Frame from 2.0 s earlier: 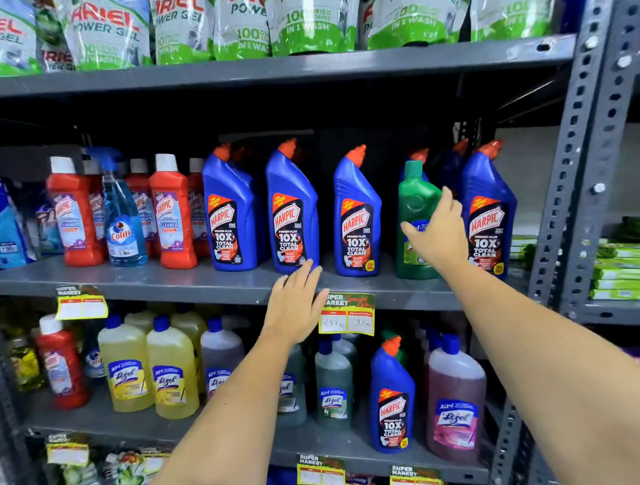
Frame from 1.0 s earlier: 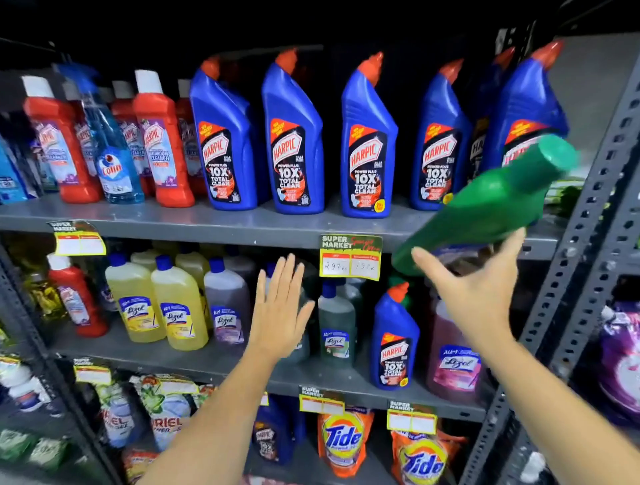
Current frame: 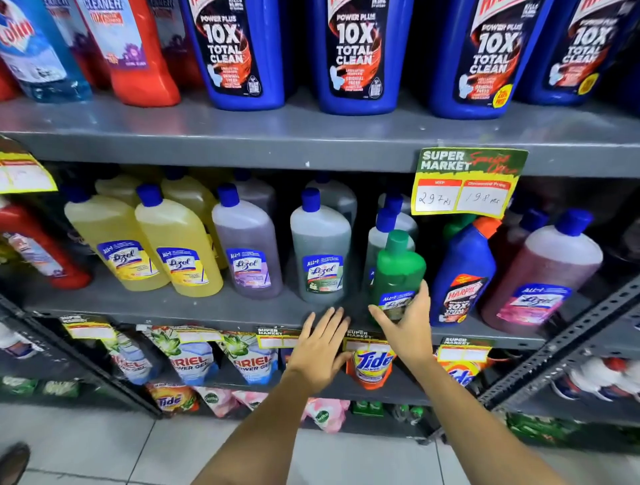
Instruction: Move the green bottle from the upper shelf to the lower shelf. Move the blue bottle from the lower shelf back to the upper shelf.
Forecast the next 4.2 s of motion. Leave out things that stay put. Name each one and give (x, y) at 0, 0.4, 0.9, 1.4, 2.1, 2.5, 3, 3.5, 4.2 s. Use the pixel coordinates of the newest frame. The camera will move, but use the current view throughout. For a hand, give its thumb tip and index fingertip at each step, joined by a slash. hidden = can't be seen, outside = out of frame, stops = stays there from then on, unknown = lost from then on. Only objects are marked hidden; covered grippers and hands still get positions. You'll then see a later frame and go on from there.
blue Harpic toilet cleaner bottle: (463, 273) (463, 273) (482, 277) outside outside outside outside outside outside
left hand: (348, 353)/(341, 326) (348, 348)/(341, 323) (358, 332)/(356, 301) (447, 131)/(429, 101) (440, 136)/(415, 135) (441, 137)/(415, 131) (440, 137)/(414, 132) (440, 136)/(414, 132) (429, 166)/(424, 126)
right hand: (370, 305)/(410, 278) (441, 282)/(508, 274) (438, 291)/(506, 274) outside (598, 4)/outside (554, 83)/outside (536, 80)/outside (539, 81)/(635, 46) (626, 50)/outside

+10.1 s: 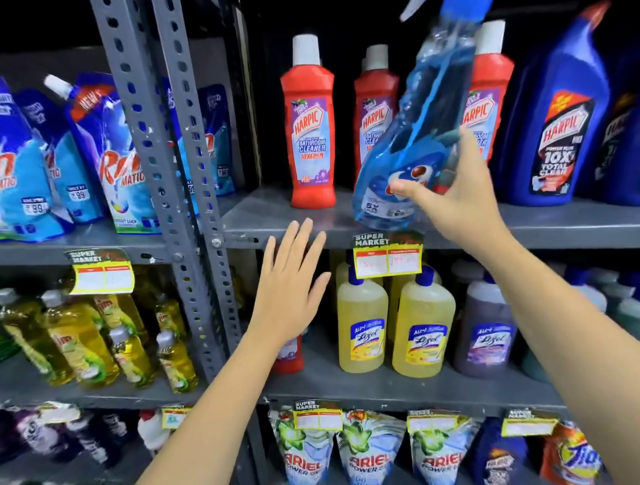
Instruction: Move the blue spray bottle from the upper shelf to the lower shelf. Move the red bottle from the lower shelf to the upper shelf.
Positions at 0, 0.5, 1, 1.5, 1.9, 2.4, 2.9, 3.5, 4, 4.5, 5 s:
blue Colin spray bottle: (418, 125) (360, 326) (360, 332) stops
red Harpic bathroom cleaner bottle: (289, 352) (289, 352) (289, 352) (289, 352) (281, 320) (277, 324) (405, 110) (391, 122) (385, 123) stops
left hand: (323, 271)/(317, 234) (313, 399)/(308, 386) (311, 419)/(306, 406) (310, 421)/(305, 400) (312, 419)/(303, 399) (312, 423)/(303, 394) (308, 265)/(299, 229) (337, 246)/(325, 219) stops
right hand: (390, 183)/(425, 143) (354, 367)/(370, 330) (356, 366)/(371, 335) (376, 350)/(389, 336) (281, 330)/(308, 294) (273, 337)/(284, 316) (386, 118)/(415, 88) (381, 139)/(398, 117) (376, 204)/(387, 171) (381, 197)/(389, 163) (385, 194)/(390, 167)

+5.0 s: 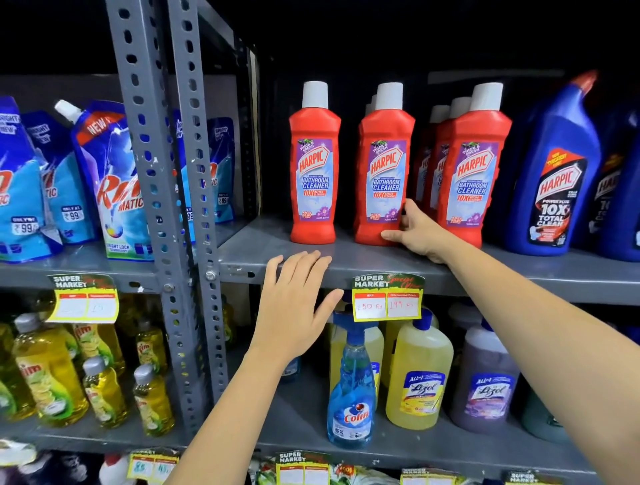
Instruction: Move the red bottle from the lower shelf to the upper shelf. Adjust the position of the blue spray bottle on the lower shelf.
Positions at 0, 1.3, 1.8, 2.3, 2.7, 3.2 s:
blue Colin spray bottle: (353, 384) (353, 384) (347, 383) (302, 377) (275, 356) (271, 356)
left hand: (336, 287)/(324, 261) (302, 426)/(294, 397) (295, 464)/(283, 458) (296, 471)/(280, 452) (294, 470)/(279, 444) (293, 476)/(280, 442)
right hand: (384, 236)/(390, 209) (360, 382)/(378, 346) (344, 412)/(364, 378) (299, 405)/(323, 384) (277, 387)/(296, 365) (273, 387)/(292, 361)

